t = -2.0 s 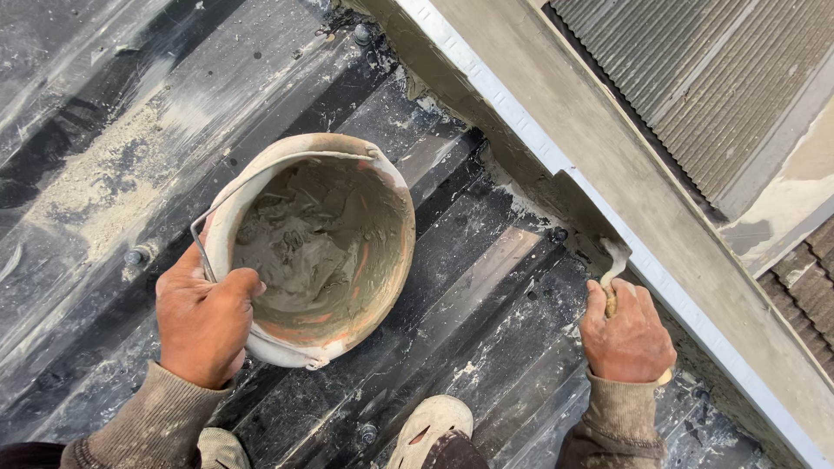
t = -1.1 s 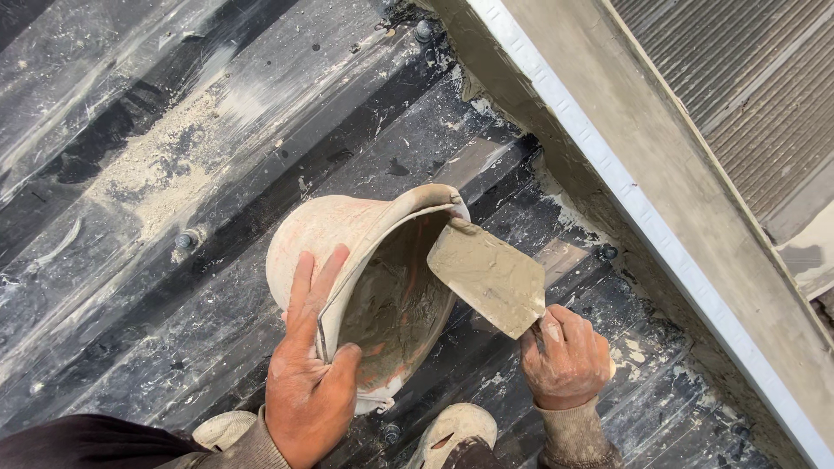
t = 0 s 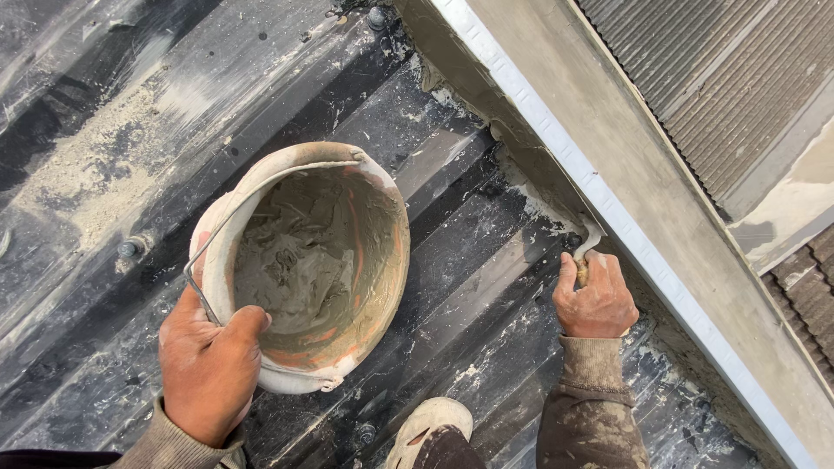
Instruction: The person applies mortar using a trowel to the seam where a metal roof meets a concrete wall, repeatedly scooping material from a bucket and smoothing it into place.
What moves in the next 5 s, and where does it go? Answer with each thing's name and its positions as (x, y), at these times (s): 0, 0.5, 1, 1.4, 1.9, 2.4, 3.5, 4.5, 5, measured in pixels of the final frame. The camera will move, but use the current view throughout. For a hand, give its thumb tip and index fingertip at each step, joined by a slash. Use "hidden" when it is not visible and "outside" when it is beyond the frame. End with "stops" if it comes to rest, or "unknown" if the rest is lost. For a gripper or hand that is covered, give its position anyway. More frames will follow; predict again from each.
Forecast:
mortar-stained plastic bucket: (300, 266) (299, 267) (306, 264) (307, 265) (305, 266) (312, 286) (283, 255) (296, 244) (305, 252)
wooden-handled metal trowel: (573, 221) (559, 201) (533, 179) (547, 162) (553, 176) (370, 278) (589, 220) (598, 190) (569, 213)
left hand: (258, 320)/(228, 243) (255, 318)/(224, 239) (261, 311)/(239, 240) (262, 311)/(237, 237) (259, 312)/(233, 240) (268, 328)/(226, 240) (235, 310)/(201, 233) (243, 294)/(213, 220) (251, 296)/(225, 221)
right hand: (564, 255)/(581, 255) (559, 242)/(576, 242) (525, 219)/(544, 219) (537, 210)/(558, 210) (544, 218)/(566, 220) (393, 335)/(404, 320) (592, 266)/(611, 265) (602, 235)/(623, 234) (565, 249)/(584, 248)

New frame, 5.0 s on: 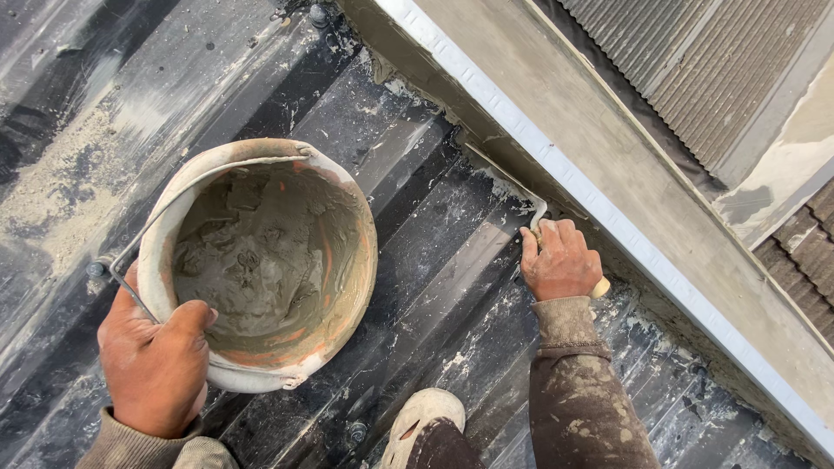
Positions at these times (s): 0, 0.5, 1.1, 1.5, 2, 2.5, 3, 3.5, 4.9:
mortar-stained plastic bucket: (257, 264) (245, 265) (238, 267) (239, 282) (277, 297) (272, 286) (228, 284) (219, 282) (222, 271)
wooden-handled metal trowel: (521, 194) (523, 200) (551, 221) (589, 229) (353, 274) (450, 276) (591, 269) (624, 278) (562, 229)
left hand: (204, 312)/(173, 245) (195, 312)/(161, 247) (188, 316)/(150, 251) (191, 324)/(159, 266) (258, 346)/(214, 269) (227, 335)/(192, 264) (172, 337)/(148, 299) (163, 337)/(136, 301) (154, 340)/(126, 309)
right hand: (523, 230)/(542, 226) (527, 238)/(544, 232) (556, 260)/(576, 258) (574, 283)/(591, 280) (374, 326)/(385, 312) (479, 307)/(484, 290) (595, 303)/(613, 300) (617, 304)/(632, 312) (566, 267)/(583, 265)

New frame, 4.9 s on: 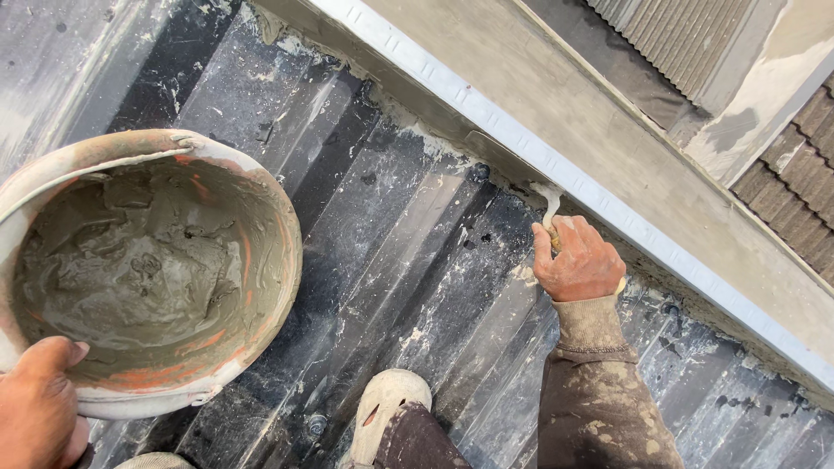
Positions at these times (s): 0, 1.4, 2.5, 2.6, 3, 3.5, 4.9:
mortar-stained plastic bucket: (141, 271) (149, 341) (187, 389) (202, 402) (344, 435) (366, 418) outside
wooden-handled metal trowel: (529, 182) (333, 339) (524, 382) (567, 372) (584, 293) (583, 227) (535, 227)
left hand: (61, 363)/(22, 331) (133, 367)/(54, 279) (171, 403)/(173, 286) (178, 414)/(180, 288) (274, 422)/(323, 326) (317, 385)/(348, 337) (309, 412)/(321, 361)
right hand: (536, 227)/(554, 223) (376, 424)/(389, 416) (567, 434)/(578, 421) (598, 427)/(613, 413) (609, 344)/(628, 331) (593, 273)/(611, 271) (544, 283)/(569, 277)

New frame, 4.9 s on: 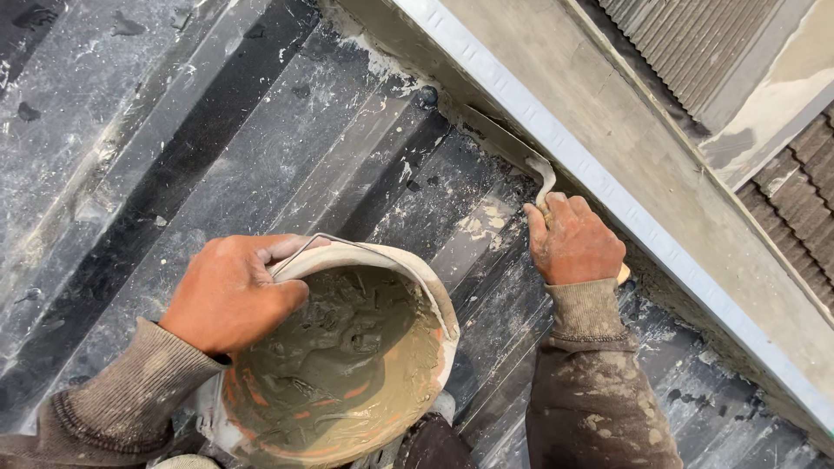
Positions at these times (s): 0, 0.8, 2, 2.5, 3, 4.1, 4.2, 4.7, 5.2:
mortar-stained plastic bucket: (335, 354) (339, 353) (313, 350) (316, 352) (313, 363) (318, 372) stops
wooden-handled metal trowel: (524, 159) (545, 199) (559, 224) (556, 186) (513, 174) (479, 120) (480, 114) (484, 149) (472, 126)
left hand: (302, 286)/(316, 249) (313, 278)/(301, 242) (263, 300)/(250, 265) (266, 300)/(260, 265) (267, 311)/(267, 265) (270, 320)/(280, 268) (270, 322)/(280, 265) (274, 319)/(282, 270) (275, 322)/(284, 272)
right hand: (528, 213)/(551, 209) (548, 243)/(568, 237) (559, 258)/(581, 257) (553, 241)/(577, 237) (512, 219)/(535, 213) (478, 179)/(503, 174) (479, 175)/(504, 169) (487, 201)/(511, 198) (477, 184)/(504, 178)

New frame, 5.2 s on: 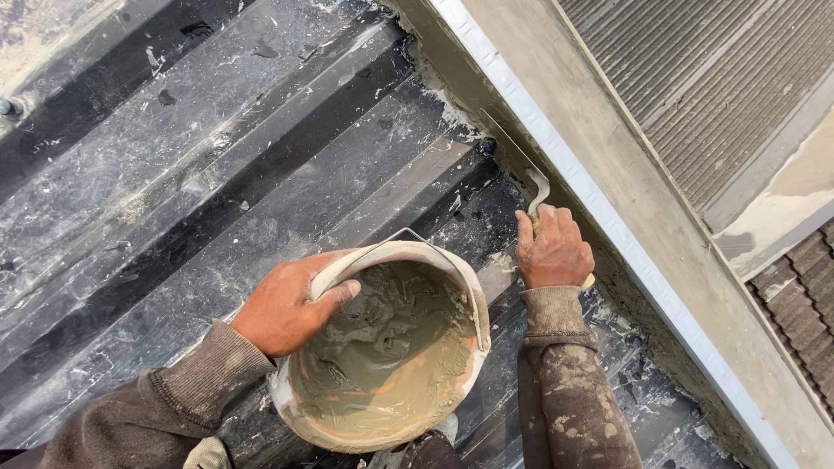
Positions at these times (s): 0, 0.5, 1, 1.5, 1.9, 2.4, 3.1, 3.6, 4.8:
mortar-stained plastic bucket: (380, 345) (387, 348) (382, 354) (389, 363) (426, 370) (379, 362) (372, 295) (366, 289) (332, 266)
wooden-handled metal trowel: (524, 167) (484, 126) (488, 112) (542, 177) (676, 387) (511, 369) (390, 290) (409, 279) (584, 263)
left hand: (355, 288)/(362, 252) (365, 292)/(373, 256) (365, 300)/(378, 264) (377, 307)/(386, 274) (410, 318)/(434, 272) (350, 337)/(370, 272) (319, 328)/(317, 244) (314, 322)/(311, 234) (279, 277)/(280, 210)
right hand: (521, 214)/(544, 213) (487, 188)/(508, 185) (492, 167)/(519, 165) (543, 215)/(572, 214) (606, 416)/(619, 431) (510, 450)/(527, 445) (389, 350)/(399, 350) (406, 331)/(424, 320) (596, 305)/(610, 315)

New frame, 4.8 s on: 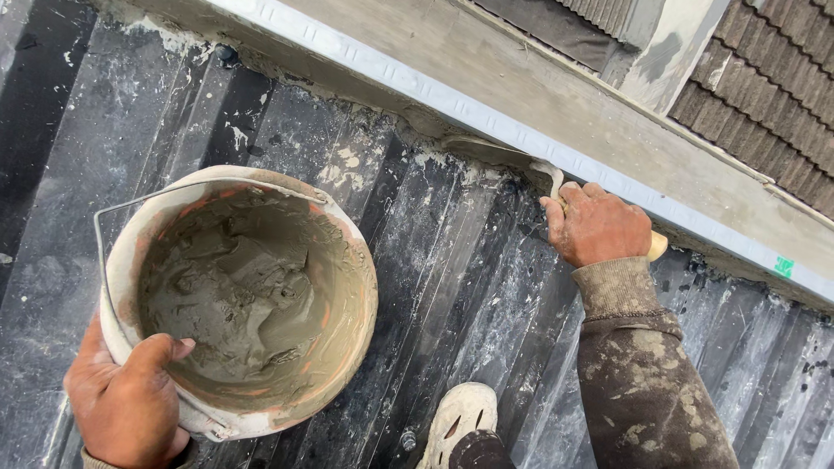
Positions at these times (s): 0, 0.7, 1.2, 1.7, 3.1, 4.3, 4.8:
mortar-stained plastic bucket: (240, 301) (238, 306) (249, 310) (243, 309) (228, 308) (225, 311) (218, 307)
wooden-handled metal trowel: (519, 162) (488, 162) (528, 215) (336, 271) (346, 321) (491, 219) (450, 146)
left hand: (176, 345)/(146, 275) (175, 344)/(152, 278) (184, 348)/(162, 283) (226, 374)/(160, 292) (149, 358)/(136, 293) (144, 353)/(124, 284) (134, 346)/(119, 283)
right hand: (547, 200)/(568, 202) (508, 198)/(530, 199) (537, 282)/(552, 268) (357, 330)/(374, 314) (409, 342)/(418, 366) (493, 269)/(505, 263) (456, 189)/(473, 180)

